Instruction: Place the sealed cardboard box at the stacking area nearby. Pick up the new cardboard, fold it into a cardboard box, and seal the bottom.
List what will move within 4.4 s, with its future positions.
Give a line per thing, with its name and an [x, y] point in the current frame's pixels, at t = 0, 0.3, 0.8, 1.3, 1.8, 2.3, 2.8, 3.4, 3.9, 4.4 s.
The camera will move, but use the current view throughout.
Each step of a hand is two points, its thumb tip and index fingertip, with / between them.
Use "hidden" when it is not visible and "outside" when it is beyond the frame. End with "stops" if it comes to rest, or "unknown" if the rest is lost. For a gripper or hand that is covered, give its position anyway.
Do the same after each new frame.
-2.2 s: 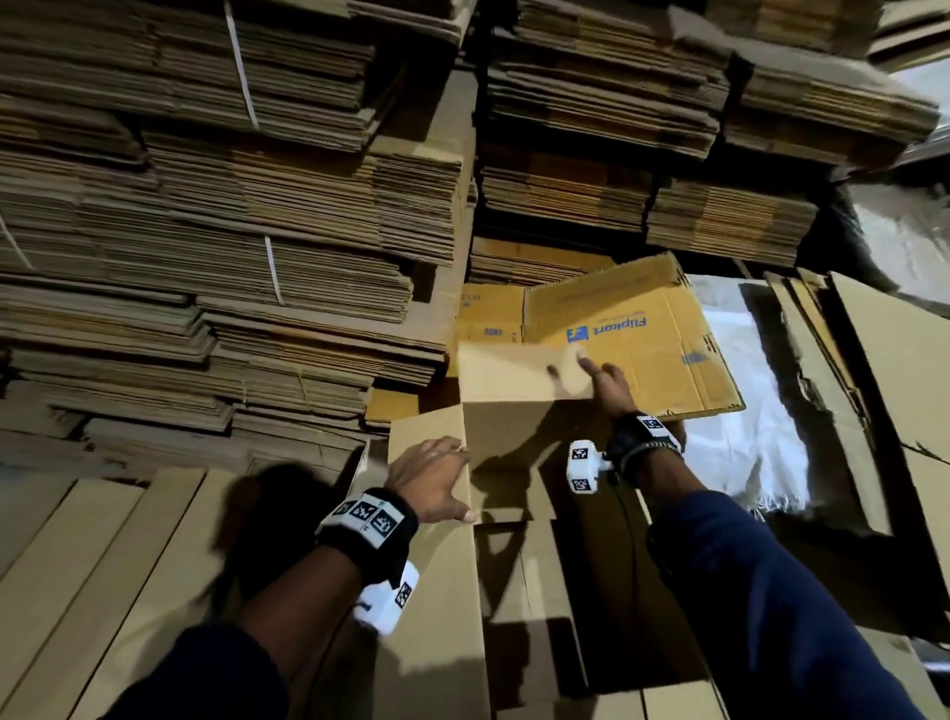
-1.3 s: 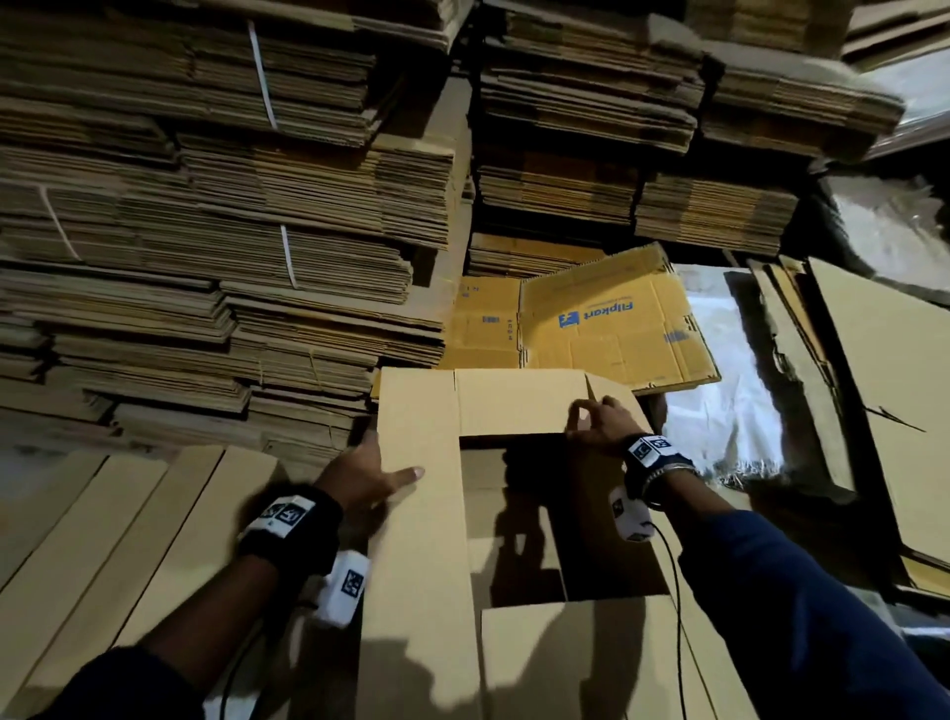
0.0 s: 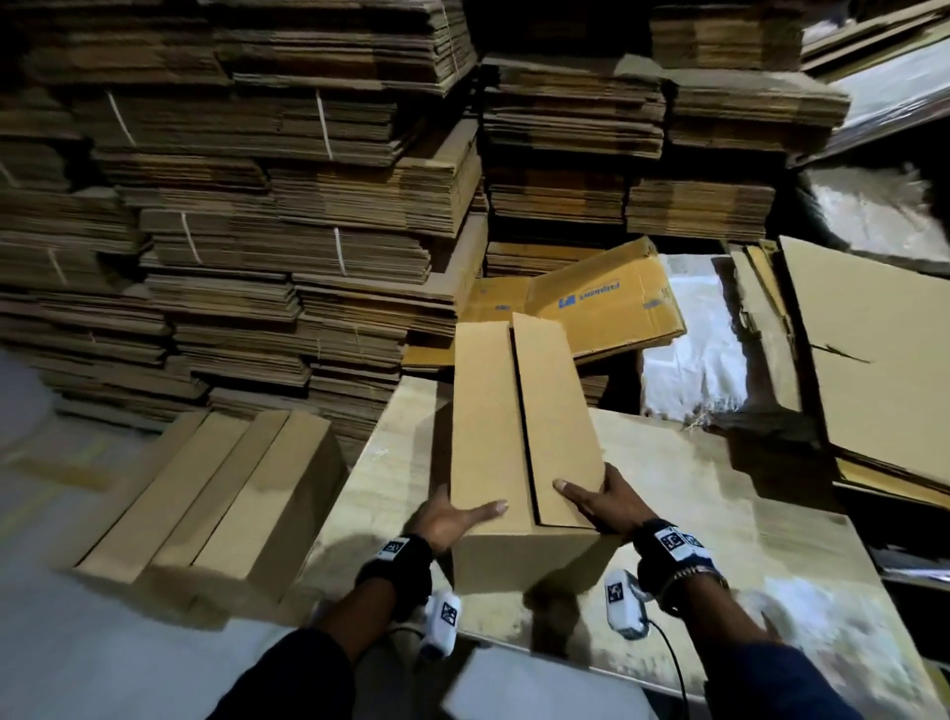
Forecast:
plain brown cardboard box: [522, 453] [478, 441] [239, 383] [120, 422] [106, 446] [81, 440] [145, 449] stops
plain brown cardboard box: [876, 356] [876, 356] [876, 356] [876, 356] [876, 356] [876, 356] [876, 356] [876, 356] [876, 356] [931, 360]
left hand: [499, 509]/[467, 488] [450, 511]/[429, 481] [162, 453]/[165, 427] [19, 476]/[28, 455] [6, 490]/[7, 484] [52, 436]/[73, 408] [350, 440]/[370, 414] [677, 515]/[695, 487] [822, 463]/[813, 439] [876, 406]/[851, 413]
right hand: [556, 480]/[587, 465] [500, 487]/[535, 461] [212, 446]/[277, 416] [64, 483]/[129, 478] [35, 499]/[106, 461] [149, 433]/[194, 415] [404, 442]/[439, 426] [714, 511]/[747, 501] [834, 481]/[861, 478] [884, 463]/[926, 453]

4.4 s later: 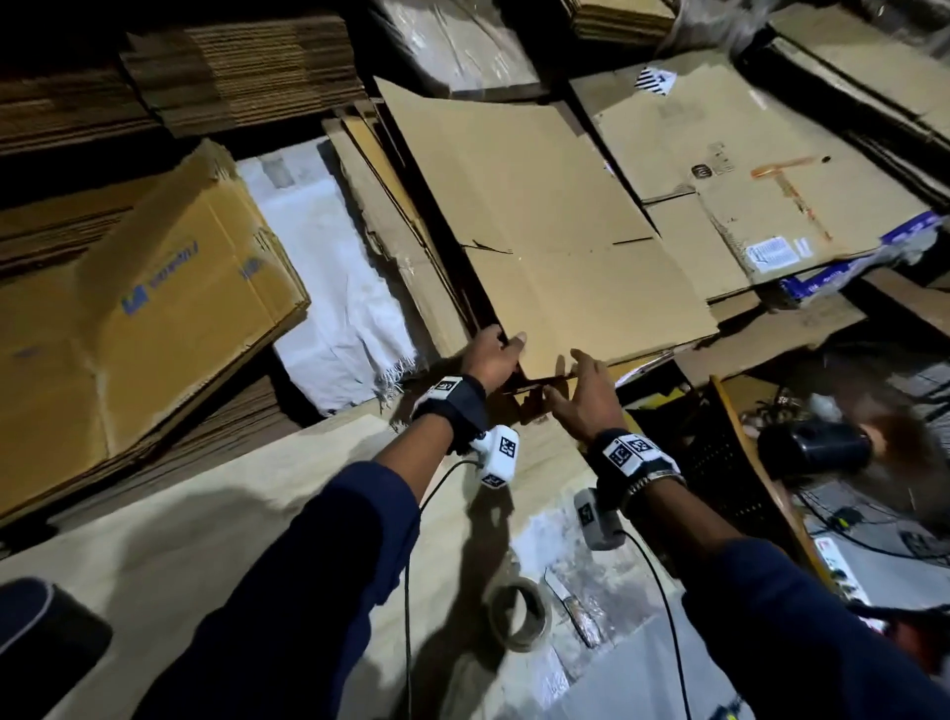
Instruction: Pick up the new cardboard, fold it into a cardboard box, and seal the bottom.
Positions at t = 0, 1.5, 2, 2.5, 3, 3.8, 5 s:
plain brown cardboard box: [549, 238] [132, 476] [65, 688] [89, 648] [97, 621] [119, 688] [146, 690]
left hand: [523, 333]/[507, 342] outside outside outside outside outside outside
right hand: [550, 393]/[576, 358] outside outside outside outside outside/[219, 709] outside

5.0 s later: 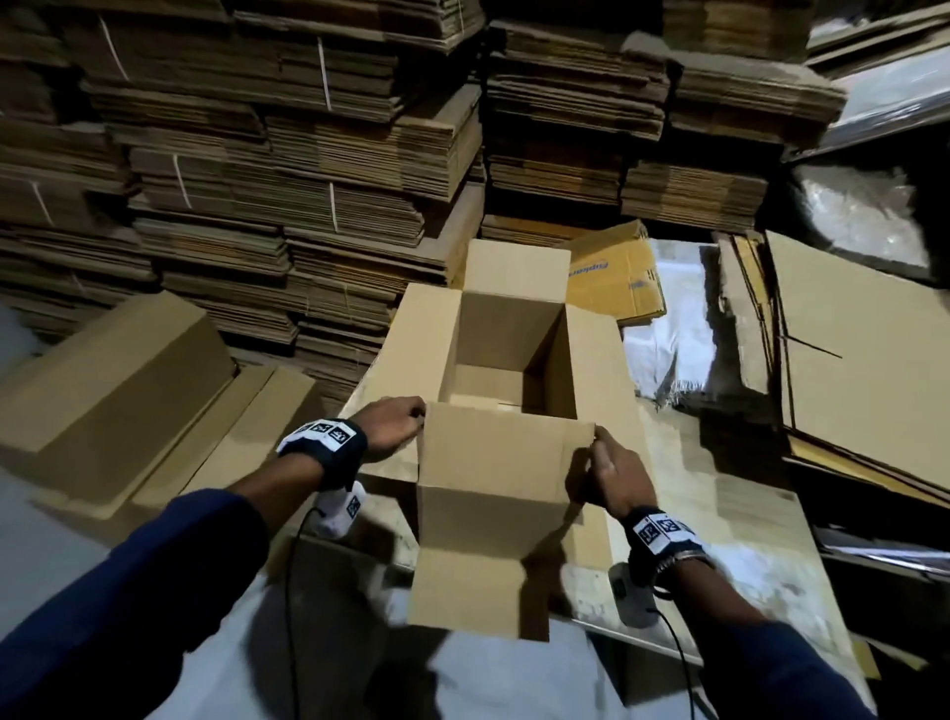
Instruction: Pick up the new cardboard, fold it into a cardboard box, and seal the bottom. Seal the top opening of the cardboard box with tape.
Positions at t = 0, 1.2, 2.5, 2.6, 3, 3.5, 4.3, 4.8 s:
plain brown cardboard box: [502, 423] [504, 410] [508, 428] [508, 424] [501, 419] [514, 431] [510, 428] [515, 404]
left hand: [422, 425]/[427, 425] [457, 351]/[452, 327] [426, 351]/[411, 336] [419, 352]/[400, 336] [449, 329]/[435, 288] [493, 473]/[485, 431] [498, 476]/[492, 434] [664, 491]/[666, 478]
right hand: [592, 440]/[583, 433] [530, 335]/[552, 315] [539, 337]/[539, 321] [535, 338]/[542, 319] [580, 381]/[607, 365] [627, 380]/[623, 390] [545, 464]/[585, 435] [628, 515]/[632, 516]

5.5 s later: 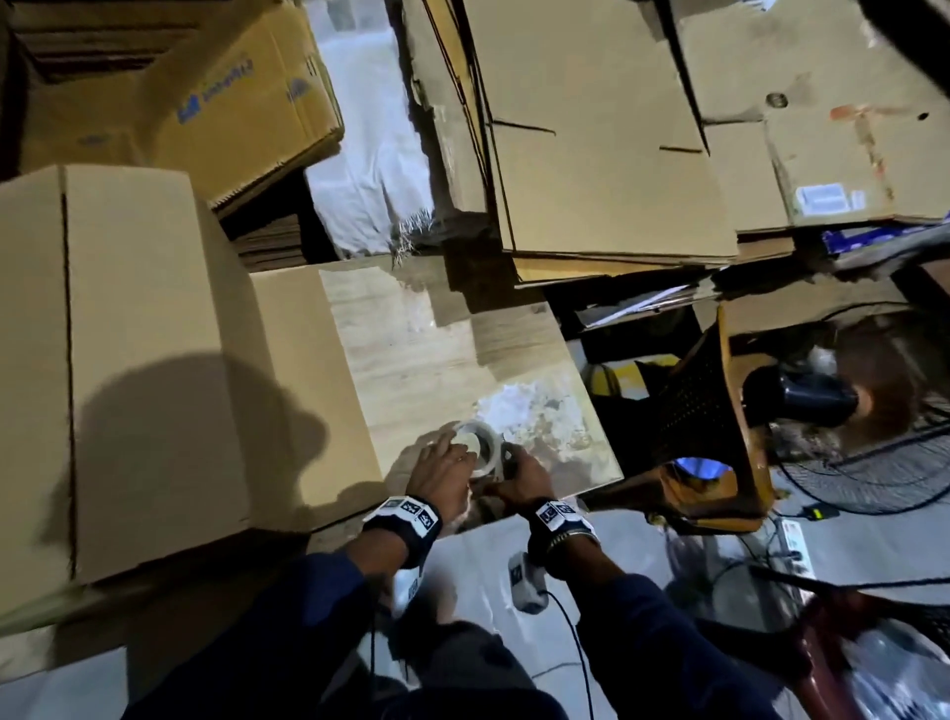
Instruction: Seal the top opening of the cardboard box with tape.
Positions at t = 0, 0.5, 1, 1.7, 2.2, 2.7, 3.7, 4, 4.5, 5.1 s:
roll of clear packing tape: [473, 447] [414, 402] [235, 271] [15, 359] [18, 324] outside outside [6, 287] [2, 301] [4, 304]
left hand: [462, 484]/[473, 453] [423, 431]/[428, 406] [242, 270]/[239, 257] [25, 389]/[16, 355] outside/[7, 325] [7, 275]/[32, 279] [13, 260]/[45, 274] [4, 257]/[46, 276] [4, 268]/[58, 294] [16, 296]/[52, 299]
right hand: [478, 488]/[495, 455] [454, 425]/[452, 423] [261, 236]/[271, 244] [15, 307]/[44, 299] [51, 281]/[49, 284] [61, 163]/[64, 161] [31, 173]/[77, 197] [51, 192]/[94, 206] [37, 197]/[100, 202] [61, 258]/[69, 200]

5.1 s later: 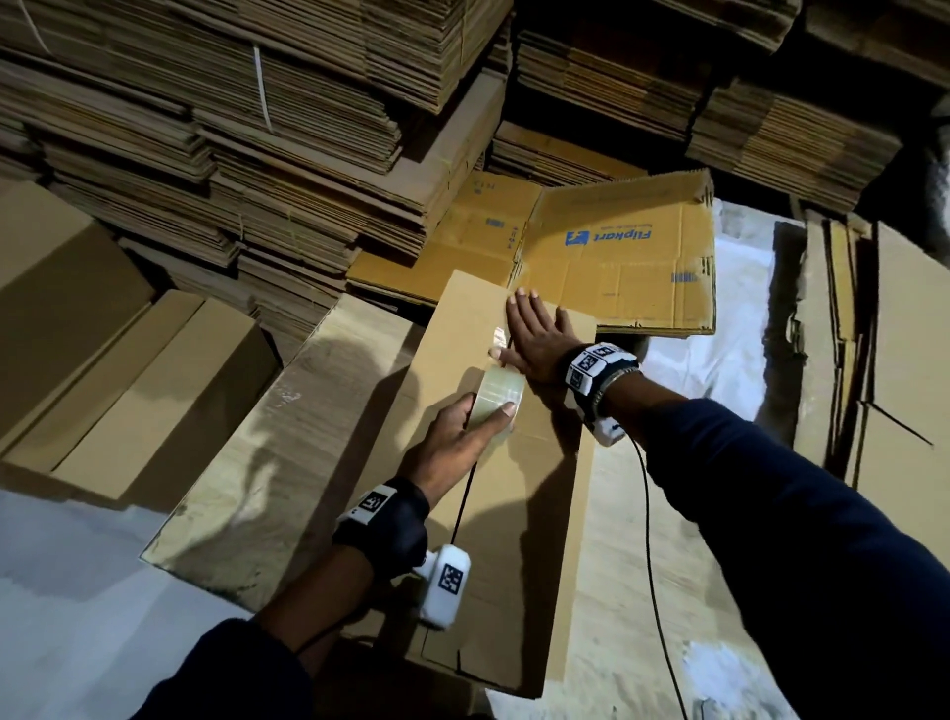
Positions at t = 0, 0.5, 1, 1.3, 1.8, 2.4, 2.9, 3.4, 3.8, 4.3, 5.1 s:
roll of clear packing tape: [496, 402] [487, 436] [483, 465] [486, 472] [478, 499] [458, 575] [447, 597] [408, 710] [405, 689] [439, 626] [442, 590]
left hand: [509, 405]/[512, 405] [504, 433]/[503, 447] [498, 467]/[491, 499] [492, 485]/[493, 496] [481, 537]/[475, 534] [451, 629]/[453, 616] [434, 661]/[441, 643] outside outside [449, 667]/[452, 663] [459, 598]/[440, 594]
right hand: [494, 347]/[514, 303] [490, 360]/[508, 316] [483, 391]/[504, 340] [479, 424]/[493, 371] [477, 468]/[485, 408] [447, 512]/[471, 448] [439, 563]/[462, 480] [433, 548]/[461, 480] [414, 582]/[459, 500] [435, 626]/[469, 531] [447, 573]/[485, 497]

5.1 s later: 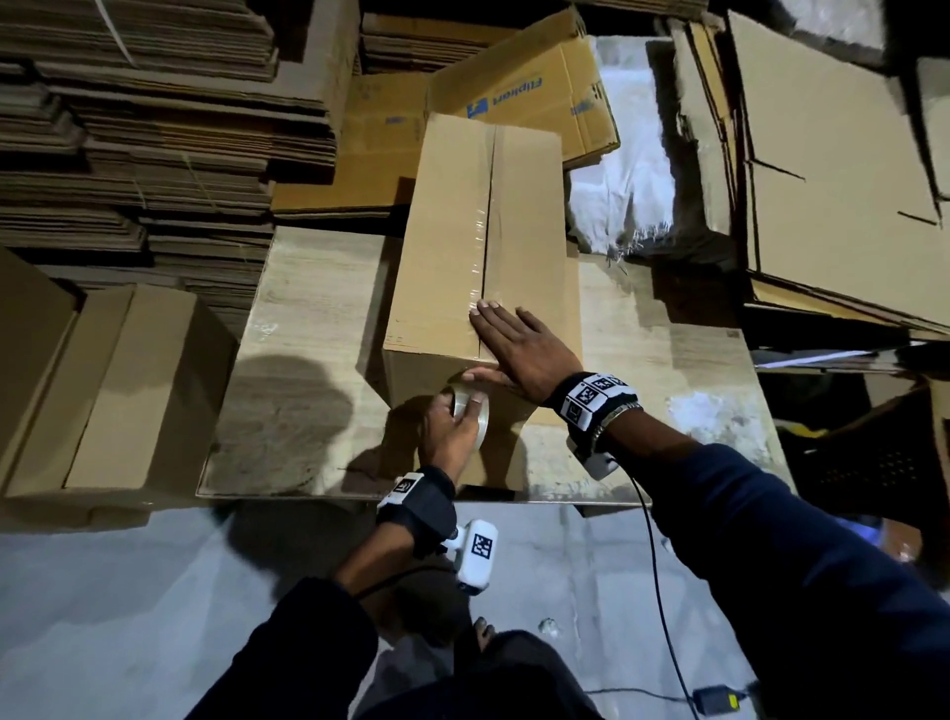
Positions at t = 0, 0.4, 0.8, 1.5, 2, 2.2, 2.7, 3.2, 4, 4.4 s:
roll of clear packing tape: [469, 414] [469, 423] [461, 426] [461, 426] [461, 426] [465, 427] [475, 445] [471, 448] [468, 451] [446, 454]
small metal cutting blade: [700, 460] [700, 460] [706, 448] [686, 436] [571, 328] [504, 337] [499, 335] [507, 392] [485, 402] [519, 416]
left hand: [486, 390]/[469, 402] [550, 416]/[549, 412] [635, 497]/[641, 495] [637, 495]/[632, 468] [556, 392]/[567, 376] [474, 402]/[462, 391] [476, 408]/[462, 409] [472, 410]/[479, 413] [470, 411]/[479, 412] [450, 423]/[456, 424]
right hand: [469, 372]/[477, 310] [556, 356]/[554, 341] [680, 474]/[686, 462] [689, 450]/[690, 462] [557, 353]/[571, 346] [486, 375]/[510, 346] [483, 376]/[507, 345] [510, 403]/[525, 402] [489, 405]/[487, 393] [525, 425]/[513, 415]

